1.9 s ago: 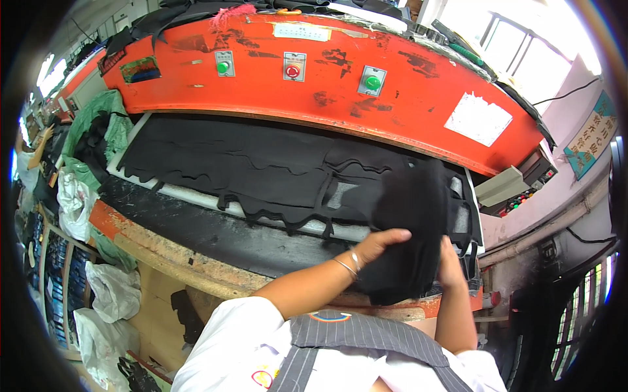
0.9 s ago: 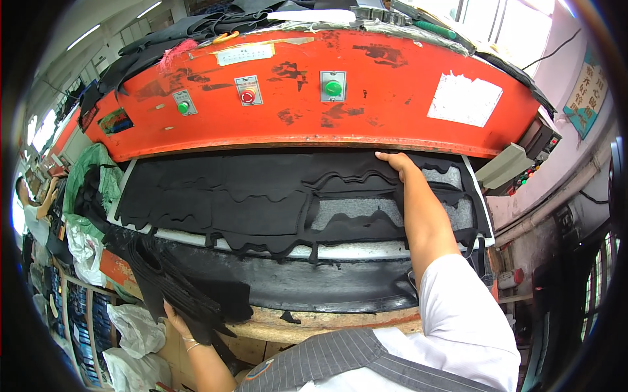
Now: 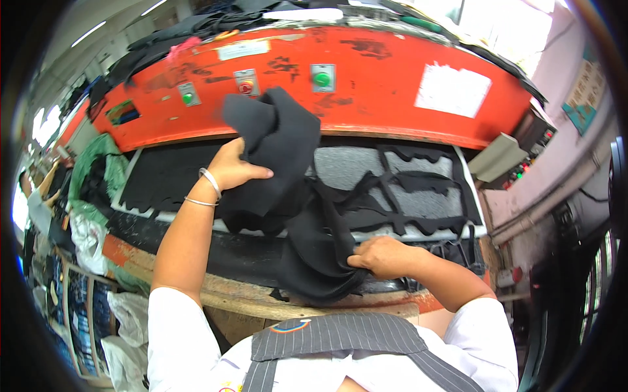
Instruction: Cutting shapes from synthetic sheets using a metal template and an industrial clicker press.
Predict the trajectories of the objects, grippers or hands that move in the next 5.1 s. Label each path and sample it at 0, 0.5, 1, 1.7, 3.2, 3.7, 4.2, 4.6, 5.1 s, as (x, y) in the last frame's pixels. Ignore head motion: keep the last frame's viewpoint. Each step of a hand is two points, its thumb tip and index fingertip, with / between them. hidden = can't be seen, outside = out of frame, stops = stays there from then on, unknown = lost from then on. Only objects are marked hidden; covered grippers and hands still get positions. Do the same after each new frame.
stack of black cut pieces: (272, 152) (340, 185) (353, 175) (209, 228) outside hidden hidden hidden hidden
small stack of black cut pieces: (319, 250) (385, 286) (462, 323) (312, 175) outside hidden hidden hidden hidden
left hand: (273, 167)/(266, 145) (328, 202)/(317, 183) (331, 189)/(324, 167) (214, 236)/(206, 231) outside unknown
right hand: (370, 269)/(361, 263) (433, 306)/(427, 300) (511, 323)/(504, 309) (345, 164)/(320, 124) outside outside (289, 177)/(302, 182) (278, 167)/(288, 170) (288, 172)/(285, 176)

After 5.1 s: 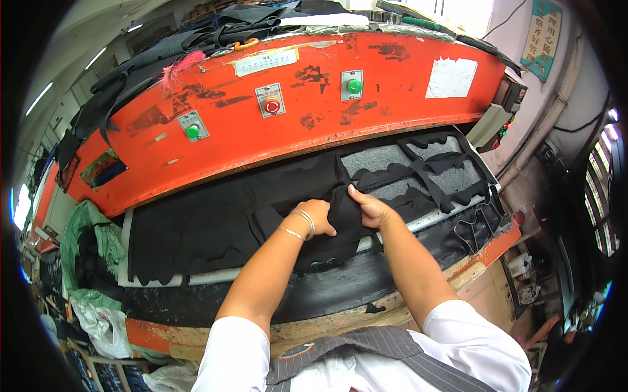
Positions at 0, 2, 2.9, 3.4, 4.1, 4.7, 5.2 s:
thick stack of black cut pieces: (329, 225) (162, 293) (203, 282) (229, 269) (210, 298) stops
left hand: (333, 236)/(324, 216) (130, 284)/(138, 276) (161, 267)/(181, 259) (184, 269)/(202, 257) unknown
right hand: (347, 192)/(336, 197) (312, 172)/(325, 157) (226, 235)/(246, 209) (243, 252)/(252, 225) (230, 320)/(221, 305) (230, 248)/(238, 223) (205, 279)/(196, 268)

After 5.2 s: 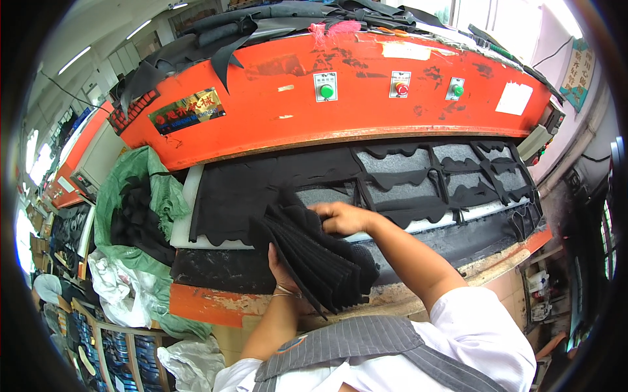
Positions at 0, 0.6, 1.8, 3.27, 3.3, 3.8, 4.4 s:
thick stack of black cut pieces: (316, 257) (270, 288) (309, 260) hidden hidden hidden hidden
left hand: (267, 245)/(293, 228) (228, 290)/(243, 266) (270, 288)/(288, 261) unknown
right hand: (323, 230)/(309, 220) (349, 150)/(364, 154) (341, 266)/(318, 250) outside outside outside (278, 194)/(282, 196)

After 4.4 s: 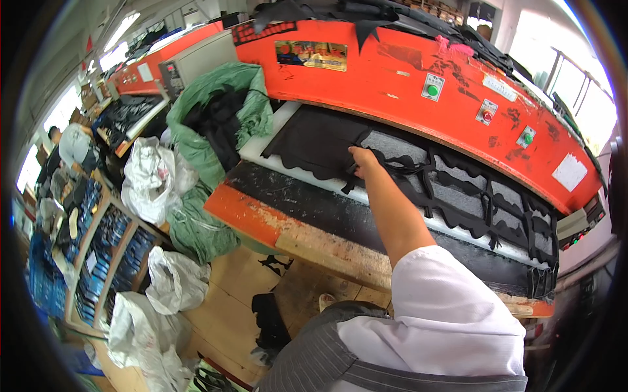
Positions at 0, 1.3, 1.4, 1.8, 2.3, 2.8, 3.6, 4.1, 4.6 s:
stack of black cut pieces: (312, 152) (336, 157) (334, 164) (300, 188) (260, 202) (285, 222) (285, 228) (281, 237) (256, 276)
left hand: (120, 342)/(110, 341) (335, 173)/(338, 154) (338, 172)/(337, 155) (310, 203)/(313, 189) (260, 219)/(250, 186) (306, 246)/(295, 207) (309, 239)/(309, 233) (301, 247)/(298, 237) (266, 312)/(249, 301)
right hand: (348, 144)/(348, 148) (360, 138)/(348, 142) (363, 142)/(366, 151) (374, 123)/(379, 131) (363, 124)/(374, 129) (369, 120)/(374, 117) (363, 117)/(359, 117) (350, 135)/(355, 140) (255, 275)/(235, 267)

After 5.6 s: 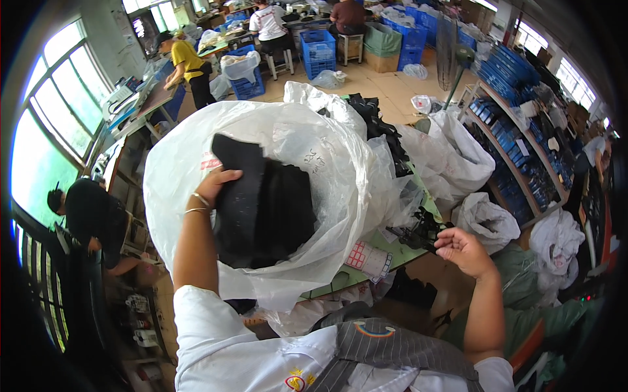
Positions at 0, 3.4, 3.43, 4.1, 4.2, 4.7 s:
stack of black cut pieces: (245, 201) (276, 204) stops
left hand: (239, 173)/(245, 169) outside outside outside outside outside

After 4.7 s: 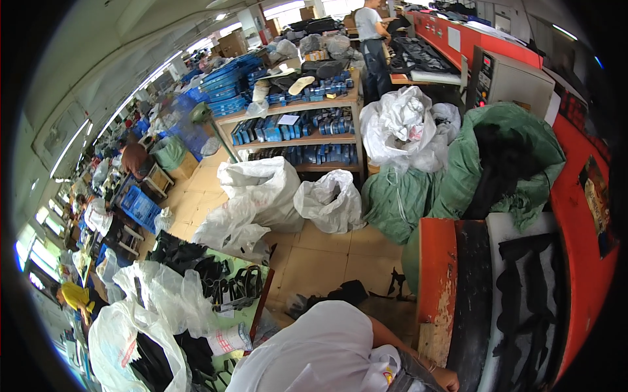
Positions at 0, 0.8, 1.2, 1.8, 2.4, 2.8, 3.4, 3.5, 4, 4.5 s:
large layered black synthetic sheet: (525, 318) (513, 341) (522, 330) (521, 339) (510, 351) (512, 378) outside outside hidden hidden
left hand: outside (512, 276)/(513, 269) (510, 243)/(507, 245) (540, 226)/(540, 233) (529, 244)/(518, 237) (531, 230)/(519, 234) (489, 372)/(504, 359) (481, 378)/(495, 366) (516, 354)/(516, 345) (540, 302)/(525, 298)
right hand: (537, 253)/(537, 255) (501, 369)/(492, 376) (530, 372)/(523, 370) outside/(518, 387) outside unknown

